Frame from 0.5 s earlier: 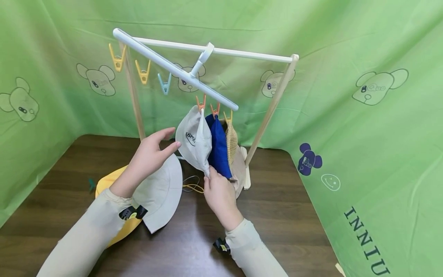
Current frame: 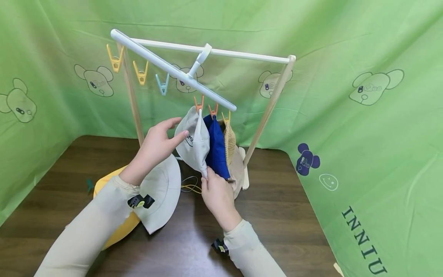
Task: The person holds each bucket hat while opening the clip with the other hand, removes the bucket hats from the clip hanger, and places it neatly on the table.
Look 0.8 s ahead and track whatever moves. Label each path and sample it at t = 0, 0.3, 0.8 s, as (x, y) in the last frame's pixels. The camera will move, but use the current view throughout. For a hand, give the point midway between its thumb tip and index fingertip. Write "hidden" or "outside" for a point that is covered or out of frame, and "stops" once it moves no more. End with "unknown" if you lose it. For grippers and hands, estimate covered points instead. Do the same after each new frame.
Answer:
left hand: (197, 125) (200, 119) (206, 108)

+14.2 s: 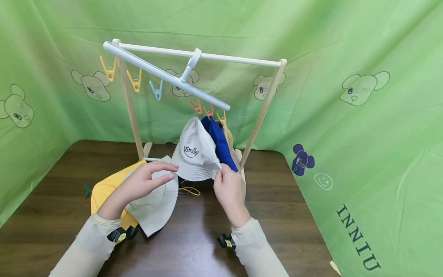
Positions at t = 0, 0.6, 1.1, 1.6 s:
left hand: (187, 173) (174, 167) (169, 163) (166, 162)

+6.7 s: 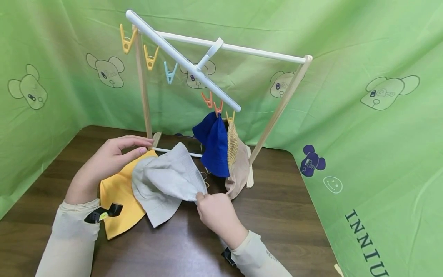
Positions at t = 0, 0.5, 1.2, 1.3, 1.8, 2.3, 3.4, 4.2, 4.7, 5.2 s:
white bucket hat with Smile logo: (174, 175) (173, 180) (170, 183) (170, 183) (170, 185) (177, 189) stops
left hand: (161, 149) (160, 149) (160, 150) (161, 150) (163, 151) (166, 153) (173, 157) (179, 155) (188, 156) (207, 151)
right hand: (214, 204) (209, 214) (200, 218) (198, 220) (196, 226) (199, 223) (215, 202) (233, 182) (240, 176) (243, 172)

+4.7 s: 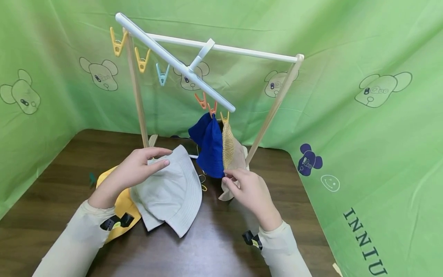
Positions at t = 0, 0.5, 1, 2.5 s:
left hand: (182, 158) (201, 152) (217, 135) (225, 111)

